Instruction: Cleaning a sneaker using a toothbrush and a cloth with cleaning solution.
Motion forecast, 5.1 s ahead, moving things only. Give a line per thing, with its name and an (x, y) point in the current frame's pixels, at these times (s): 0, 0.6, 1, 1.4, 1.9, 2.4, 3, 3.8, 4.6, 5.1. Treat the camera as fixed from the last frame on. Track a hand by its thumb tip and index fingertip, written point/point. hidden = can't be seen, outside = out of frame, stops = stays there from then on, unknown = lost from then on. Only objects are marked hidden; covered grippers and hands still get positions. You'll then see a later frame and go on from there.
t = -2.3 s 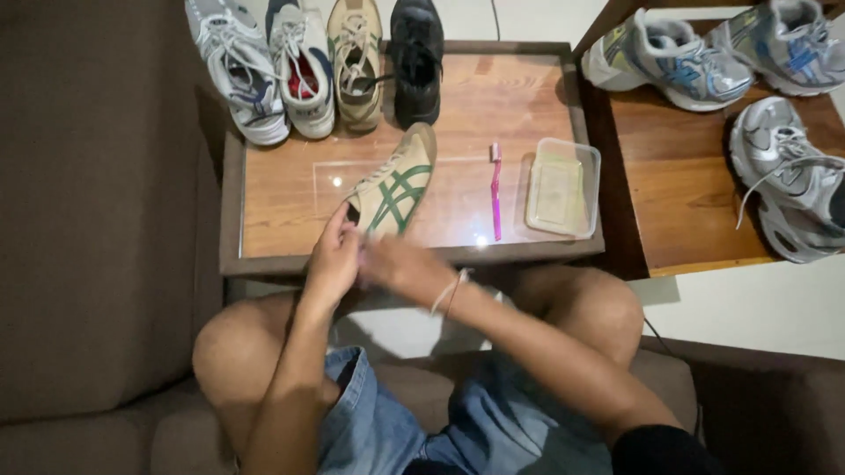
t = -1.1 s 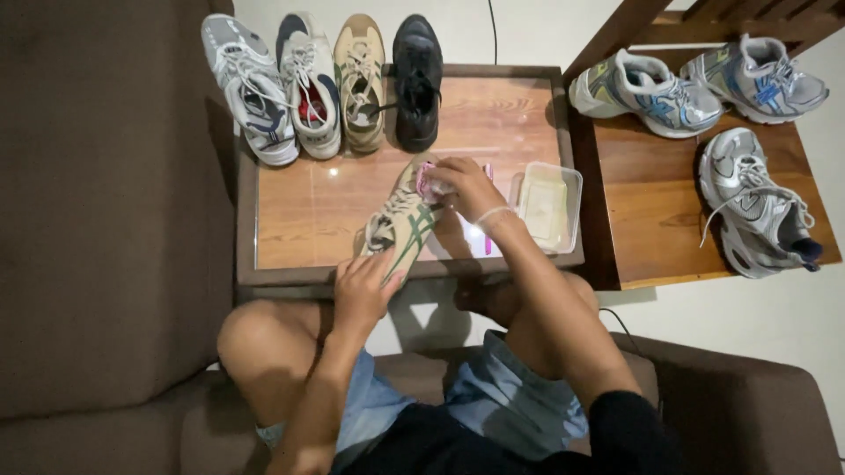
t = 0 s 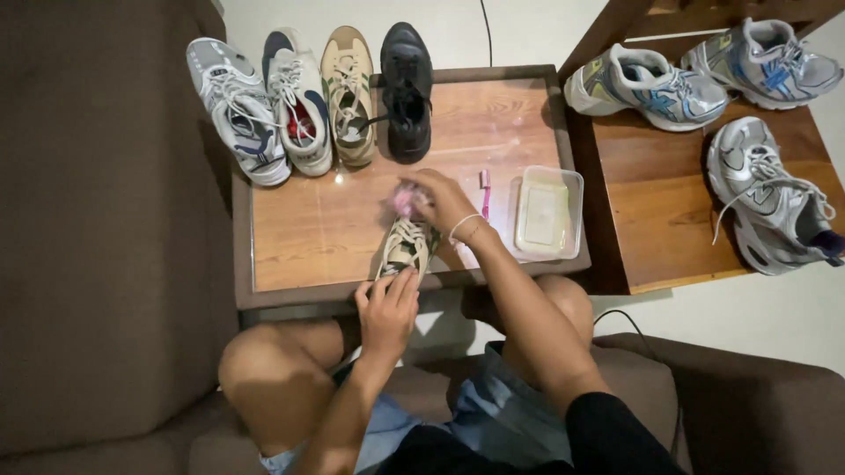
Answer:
beige sneaker with green stripes: (407, 245) (407, 231) (408, 232) (394, 233) (401, 224) (384, 238) (377, 220) (394, 239) (399, 221) (396, 239)
pink patterned cloth: (407, 201) (429, 193) (420, 272) (407, 270) (401, 257) (399, 214) (369, 261) (425, 203) (374, 256) (389, 228)
left hand: (415, 290)/(416, 273) (410, 290)/(412, 269) (407, 291)/(400, 264) (387, 296)/(373, 271) (392, 292)/(374, 267) (354, 279)/(345, 266) (342, 278)/(338, 268) (379, 282)/(362, 273) stops
right hand: (412, 204)/(399, 179) (446, 193)/(430, 174) (427, 279)/(422, 254) (415, 282)/(409, 268) (414, 263)/(399, 252) (409, 226)/(401, 212) (373, 276)/(363, 273) (434, 218)/(430, 201) (383, 263)/(376, 261) (410, 248)/(399, 233)

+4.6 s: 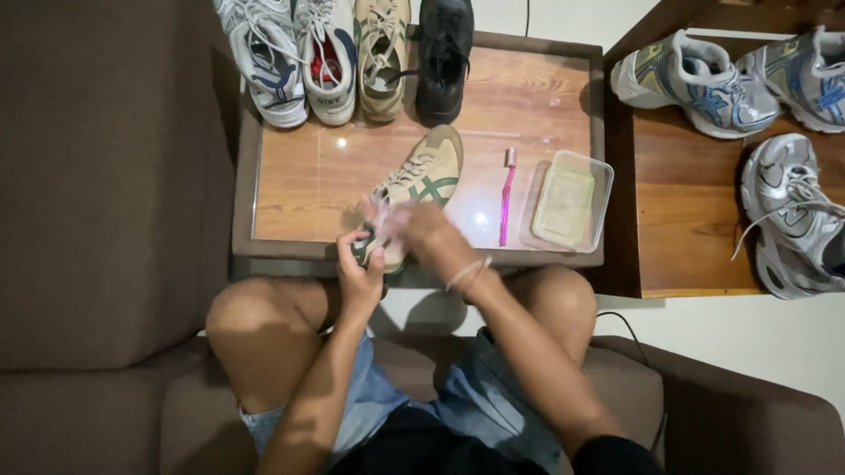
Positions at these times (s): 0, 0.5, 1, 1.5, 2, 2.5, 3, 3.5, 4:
beige sneaker with green stripes: (416, 189) (410, 207) (410, 211) (409, 207) (403, 203) (392, 187) (402, 186) (400, 209) (409, 209)
pink patterned cloth: (384, 222) (405, 194) (442, 149) (439, 158) (419, 190) (392, 212) (380, 216) (423, 148) (421, 182)
left hand: (380, 249)/(365, 237) (383, 250)/(368, 237) (391, 253)/(373, 239) (376, 245)/(362, 236) (368, 244)/(357, 234) (346, 238)/(343, 230) (361, 241)/(351, 232) (379, 248)/(364, 237) (381, 246)/(367, 236)
right hand: (393, 230)/(386, 227) (424, 219)/(415, 202) (451, 159)/(447, 149) (447, 184)/(441, 168) (412, 216)/(402, 209) (395, 238)/(382, 232) (387, 231)/(380, 227) (424, 180)/(414, 171) (420, 211)/(407, 198)

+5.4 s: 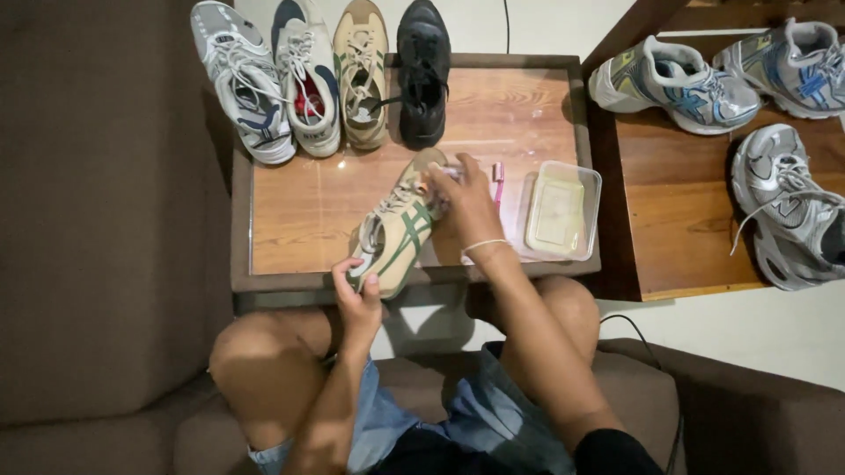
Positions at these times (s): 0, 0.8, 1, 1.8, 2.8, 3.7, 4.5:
beige sneaker with green stripes: (400, 222) (397, 228) (402, 213) (392, 230) (406, 249) (403, 239) (414, 209)
pink patterned cloth: (437, 182) (419, 189) (402, 232) (411, 188) (426, 205) (433, 195) (447, 228)
left hand: (372, 274)/(357, 263) (368, 271)/(355, 262) (368, 272)/(354, 262) (359, 269)/(349, 258) (383, 288)/(348, 256) (389, 238)/(409, 211) (425, 222)/(432, 185)
right hand: (441, 196)/(433, 178) (416, 216)/(415, 185) (376, 268)/(380, 247) (422, 204)/(411, 191) (437, 216)/(424, 203) (450, 189)/(445, 175) (460, 263)/(439, 256)

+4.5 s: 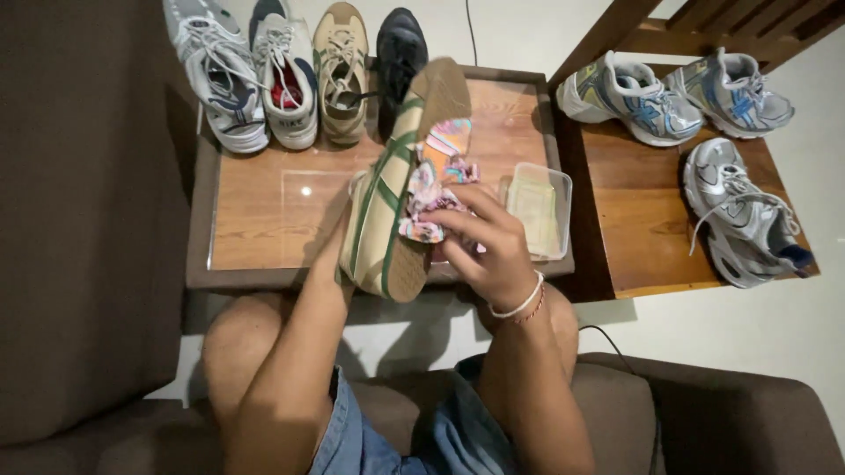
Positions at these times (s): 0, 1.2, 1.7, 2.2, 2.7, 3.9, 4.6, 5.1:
beige sneaker with green stripes: (396, 185) (383, 200) (385, 204) (401, 217) (374, 209) (387, 222) (396, 224) (384, 211)
pink patterned cloth: (436, 189) (421, 206) (425, 171) (471, 161) (415, 186) (448, 175) (453, 161) (426, 191)
left hand: (408, 197)/(415, 162) (335, 255)/(346, 231) (336, 260)/(348, 238) (329, 257)/(343, 237) (322, 263)/(337, 245) (370, 214)/(390, 202) (364, 206)/(390, 196) (361, 213)/(357, 197)
right hand: (448, 229)/(427, 217) (425, 235)/(420, 220) (438, 233)/(429, 192) (491, 164)/(486, 158) (413, 242)/(407, 197) (452, 193)/(444, 174) (453, 187)/(447, 180) (436, 218)/(421, 189)

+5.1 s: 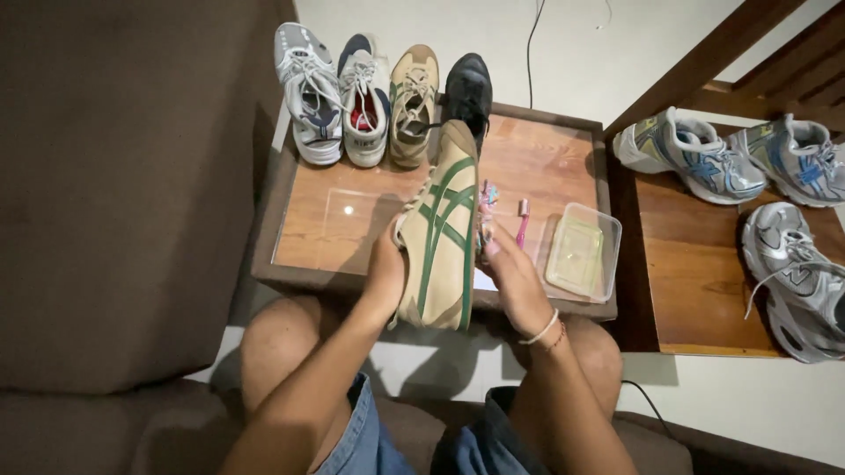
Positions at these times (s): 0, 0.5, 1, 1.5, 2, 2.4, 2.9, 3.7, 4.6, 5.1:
beige sneaker with green stripes: (441, 231) (463, 244) (462, 246) (454, 253) (440, 241) (422, 218) (431, 228) (449, 236) stops
pink patterned cloth: (487, 215) (527, 205) (536, 188) (536, 190) (514, 203) (467, 251) (474, 246) (488, 197) (469, 233) (473, 219)
left hand: (420, 230)/(418, 216) (436, 232)/(444, 211) (434, 232)/(448, 216) (438, 247)/(447, 225) (422, 230)/(436, 227) (419, 223)/(433, 215) (409, 224)/(422, 211) (406, 248)/(434, 201) (427, 249)/(423, 219) (437, 306)/(423, 289)
right hand: (494, 241)/(482, 213) (518, 233)/(525, 211) (536, 202)/(544, 173) (538, 204)/(550, 175) (513, 216)/(519, 194) (479, 280)/(469, 257) (480, 275)/(471, 254) (483, 218)/(480, 191) (466, 235)/(463, 221) (470, 232)/(469, 216)

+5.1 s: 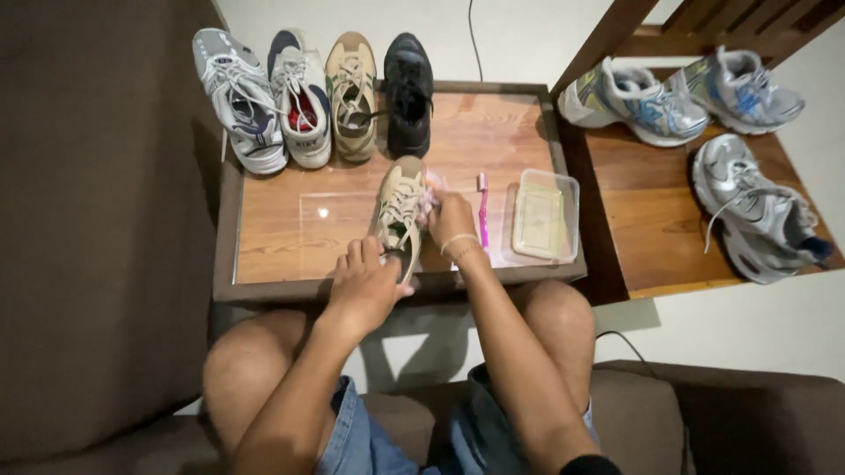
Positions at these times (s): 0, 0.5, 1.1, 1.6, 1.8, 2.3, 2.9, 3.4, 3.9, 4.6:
beige sneaker with green stripes: (400, 218) (398, 211) (406, 203) (404, 205) (393, 206) (383, 212) (351, 163) (352, 186) (350, 207) (353, 201)
pink patterned cloth: (430, 198) (427, 228) (435, 204) (434, 176) (423, 199) (414, 204) (381, 200) (387, 203) (390, 221) (406, 212)
left hand: (405, 291)/(388, 277) (404, 253)/(397, 252) (397, 207)/(395, 212) (384, 201)/(382, 220) (370, 195)/(371, 217) (360, 189)/(363, 211) (307, 152)/(324, 149) (314, 182)/(334, 174) (307, 194)/(323, 193) (327, 179)/(315, 184)
right hand: (430, 211)/(426, 196) (437, 221)/(417, 211) (444, 243)/(423, 182) (429, 196)/(436, 164) (440, 221)/(411, 190) (435, 217)/(397, 186) (384, 215)/(369, 206) (389, 216)/(374, 190) (402, 228)/(381, 214) (421, 219)/(404, 200)

